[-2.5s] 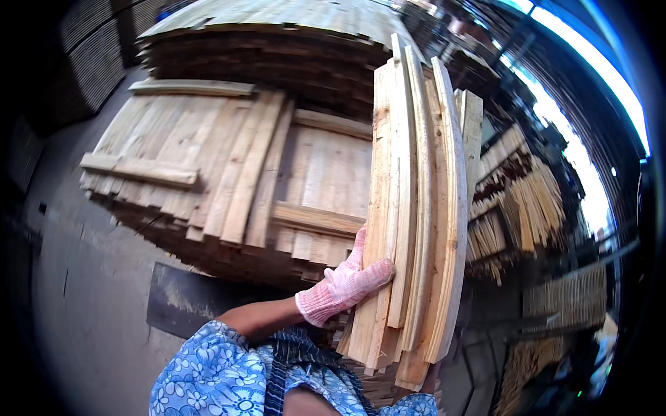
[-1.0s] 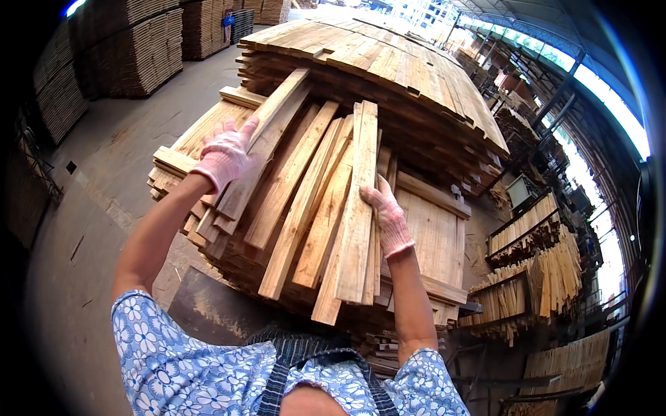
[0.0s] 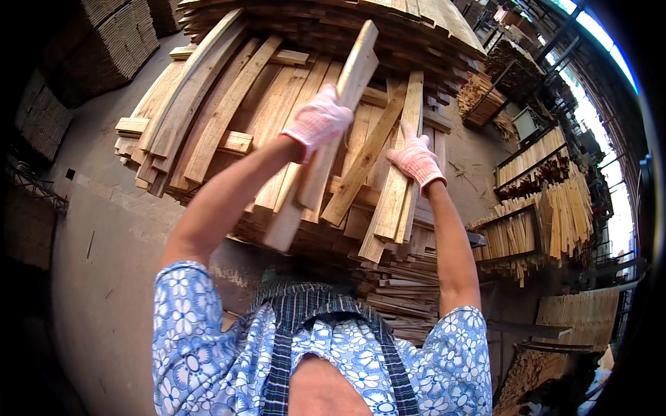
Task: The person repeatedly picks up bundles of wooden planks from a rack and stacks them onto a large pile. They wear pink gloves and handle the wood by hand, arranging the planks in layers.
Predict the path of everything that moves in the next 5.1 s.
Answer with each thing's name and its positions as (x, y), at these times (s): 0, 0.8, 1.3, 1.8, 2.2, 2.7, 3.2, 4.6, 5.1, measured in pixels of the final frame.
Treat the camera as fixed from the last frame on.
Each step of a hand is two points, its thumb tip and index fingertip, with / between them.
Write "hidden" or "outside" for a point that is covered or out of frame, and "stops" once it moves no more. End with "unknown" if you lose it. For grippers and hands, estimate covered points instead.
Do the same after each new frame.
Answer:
bundle of wooden planks: (395, 166) (425, 173) (425, 181) (434, 174) (429, 173) (377, 161) hidden hidden hidden
narrow wooden plank: (325, 130) (361, 157) (364, 145) (364, 145) (364, 145) (349, 157) hidden hidden hidden
greyish wooden plank: hidden (402, 181) (411, 183) (415, 167) (325, 152) (324, 151) (324, 146) hidden hidden
light wooden plank: hidden hidden hidden hidden hidden hidden (356, 120) (360, 145) (360, 145)
small bunch of wooden planks: hidden hidden hidden hidden hidden (206, 107) (206, 107) (208, 110) (257, 124)
left hand: (337, 114)/(333, 102) (370, 139)/(357, 118) (427, 173)/(418, 162) (426, 156)/(421, 143) (338, 145)/(326, 124) (350, 143)/(332, 123) (226, 91)/(208, 68) (212, 111)/(205, 80) (249, 118)/(238, 89)
right hand: (388, 154)/(407, 122) (424, 163)/(438, 136) (417, 171)/(431, 150) (426, 171)/(440, 149) (415, 164)/(434, 146) (365, 158)/(392, 133) (348, 123)/(368, 91) (328, 114)/(344, 91) (253, 89)/(270, 87)

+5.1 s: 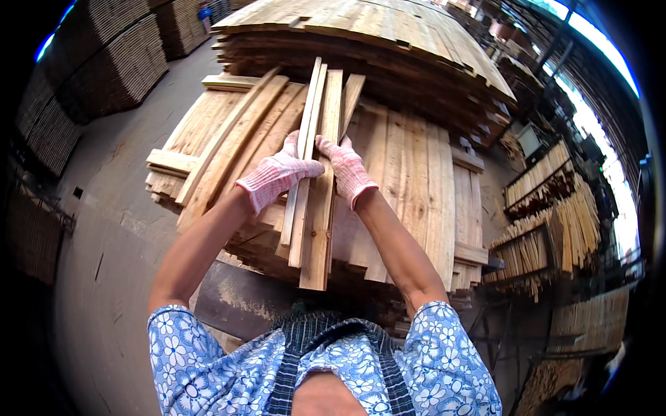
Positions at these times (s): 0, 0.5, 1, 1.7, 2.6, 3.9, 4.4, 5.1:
small bunch of wooden planks: (317, 172) (393, 192) (369, 189) (385, 202) (427, 209) hidden hidden hidden
thin wooden plank: hidden (308, 162) (308, 162) (264, 144) (417, 196) hidden hidden hidden
pair of narrow wooden strips: (224, 140) (224, 140) (224, 140) (224, 140) (224, 140) (224, 140) (217, 157) (215, 145)
left hand: (315, 168)/(293, 133) (394, 210)/(388, 172) (366, 219)/(367, 183) (252, 199)/(246, 159) (366, 224)/(364, 189) (394, 236)/(400, 208) (234, 144)/(223, 129) (231, 128)/(225, 112)
right hand: (313, 135)/(322, 131) (470, 198)/(481, 185) (436, 190)/(453, 173) (373, 178)/(395, 153) (444, 183)/(449, 171) (451, 157)/(452, 137) (267, 127)/(289, 119) (264, 119)/(286, 105)

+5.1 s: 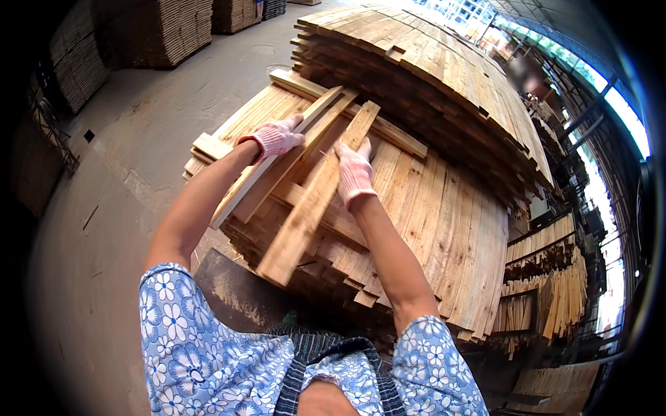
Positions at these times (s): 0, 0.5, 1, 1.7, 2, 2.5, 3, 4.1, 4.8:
wide knotty wooden plank: (321, 192) (492, 289) (499, 286) (489, 280) (488, 284) (486, 278) (511, 291) hidden hidden
pair of narrow wooden strips: (279, 151) (295, 138) (405, 242) (335, 313) (401, 337) (388, 346) (417, 331) (456, 297) hidden
left hand: (302, 140)/(296, 118) (304, 145)/(322, 118) (412, 251)/(424, 224) (343, 303)/(333, 290) (399, 329)/(399, 327) (396, 334)/(392, 334) (435, 328)/(433, 322) (408, 282)/(439, 266) (392, 394)/(389, 389)
right hand: (341, 144)/(362, 135) (499, 248)/(500, 237) (504, 252)/(509, 244) (503, 241)/(498, 234) (496, 243)/(502, 234) (492, 241)/(500, 232) (486, 309)/(482, 280) (494, 305)/(502, 299) (388, 392)/(381, 392)

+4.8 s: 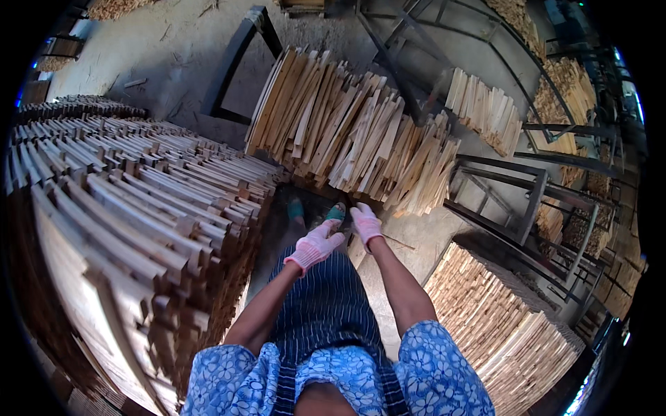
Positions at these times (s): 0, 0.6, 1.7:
left hand: (342, 237)/(339, 224) (293, 180)/(290, 183) (344, 144)/(342, 139)
right hand: (353, 207)/(356, 204) (362, 169)/(375, 162) (371, 182)/(388, 179)

